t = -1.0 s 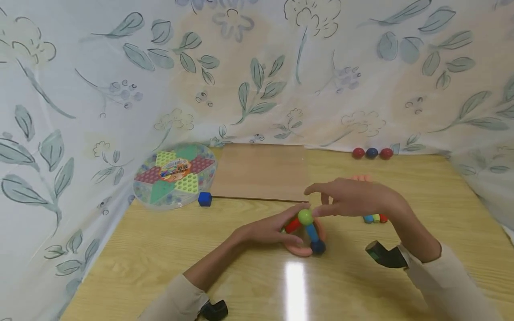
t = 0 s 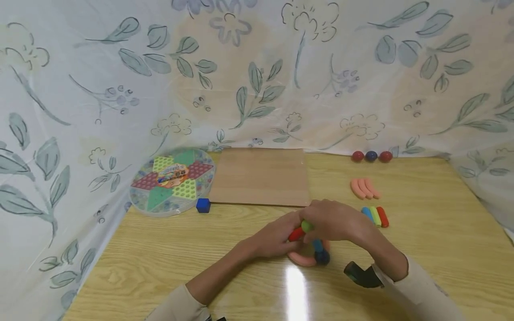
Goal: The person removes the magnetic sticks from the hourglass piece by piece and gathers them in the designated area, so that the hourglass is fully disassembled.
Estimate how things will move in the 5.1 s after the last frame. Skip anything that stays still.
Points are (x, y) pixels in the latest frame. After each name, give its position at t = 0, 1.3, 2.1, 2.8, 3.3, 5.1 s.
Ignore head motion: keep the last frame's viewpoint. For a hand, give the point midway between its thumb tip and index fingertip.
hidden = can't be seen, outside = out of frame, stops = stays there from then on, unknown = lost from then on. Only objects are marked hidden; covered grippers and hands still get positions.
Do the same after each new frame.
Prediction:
green magnetic ball: (307, 225) (316, 224) (319, 225) (324, 226) (342, 187) (399, 156)
right hand: (306, 242) (316, 237) (320, 237) (324, 240) (339, 199) (405, 157)

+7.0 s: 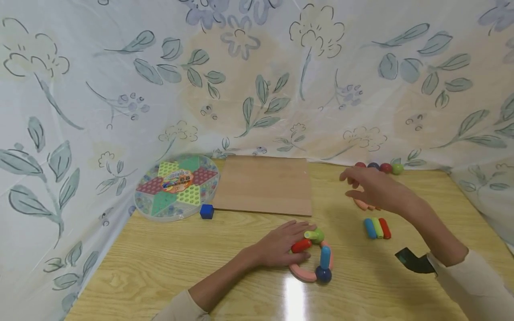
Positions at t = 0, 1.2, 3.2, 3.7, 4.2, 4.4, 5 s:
lime straight magnetic stick: (311, 235) (312, 229) hidden hidden (390, 228) stops
right hand: (345, 191) (317, 237) unknown

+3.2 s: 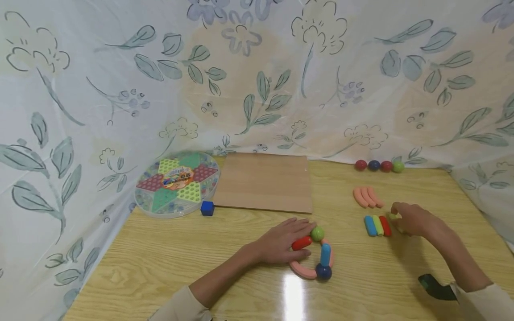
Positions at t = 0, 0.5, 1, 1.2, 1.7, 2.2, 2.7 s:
blue straight magnetic stick: (325, 255) (325, 255) (325, 255) (325, 255) (325, 254) (330, 253) (335, 239)

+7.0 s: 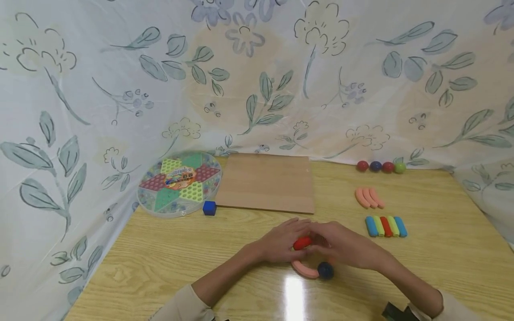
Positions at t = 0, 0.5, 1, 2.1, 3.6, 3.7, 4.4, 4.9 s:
red straight magnetic stick: (302, 243) (299, 245) (299, 246) (361, 197) (409, 227) stops
green magnetic ball: (319, 234) (319, 234) (319, 234) (319, 234) (320, 234) (320, 234) (313, 245) (314, 251)
green magnetic ball: hidden hidden hidden (294, 248) (294, 245) (293, 243) (288, 224) hidden
dark blue magnetic ball: (325, 270) (325, 270) (325, 270) (325, 270) (324, 270) (322, 269) (280, 257) (282, 258)
pink curved magnetic stick: (304, 271) (304, 271) (304, 271) (304, 271) (303, 269) (301, 268) (276, 243) hidden
pink curved magnetic stick: (330, 250) (330, 250) (330, 250) (330, 250) (331, 250) (330, 250) (301, 263) (306, 266)
left hand: (318, 240) (315, 243) (315, 243) (319, 239) (317, 239) (316, 238) (308, 232) (313, 251)
right hand: (306, 246) (296, 251) (297, 249) (362, 201) unknown

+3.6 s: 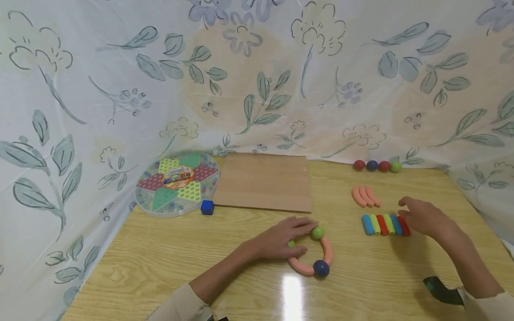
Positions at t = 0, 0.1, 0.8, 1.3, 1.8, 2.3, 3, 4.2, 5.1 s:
green magnetic ball: (317, 233) (317, 232) (310, 244) (311, 249) (311, 249) (315, 250) (333, 206) (348, 163) (349, 164)
yellow curved magnetic stick: hidden hidden (299, 227) hidden hidden hidden (308, 240) stops
green magnetic ball: (292, 243) (291, 242) (286, 223) hidden hidden hidden hidden hidden hidden
dark blue magnetic ball: (321, 268) (319, 267) (278, 256) (280, 257) stops
pink curved magnetic stick: (300, 267) (299, 266) (274, 242) hidden hidden hidden hidden hidden hidden
pink curved magnetic stick: (328, 249) (327, 248) (299, 262) (304, 264) stops
left hand: (314, 237) (314, 237) (305, 230) (310, 249) stops

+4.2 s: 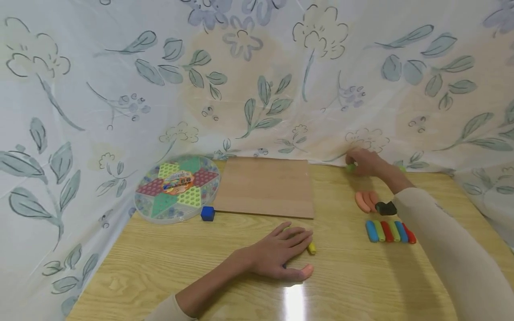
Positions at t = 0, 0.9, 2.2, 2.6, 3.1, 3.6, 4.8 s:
yellow curved magnetic stick: (311, 248) (311, 248) (310, 241) (310, 242) (326, 229) (353, 184) (381, 197)
left hand: (313, 254) (312, 254) (306, 239) (306, 243) (307, 243) (306, 243) (299, 246)
right hand: (353, 168) (354, 169) (310, 249) (311, 253) (332, 235) (366, 192) (390, 202)

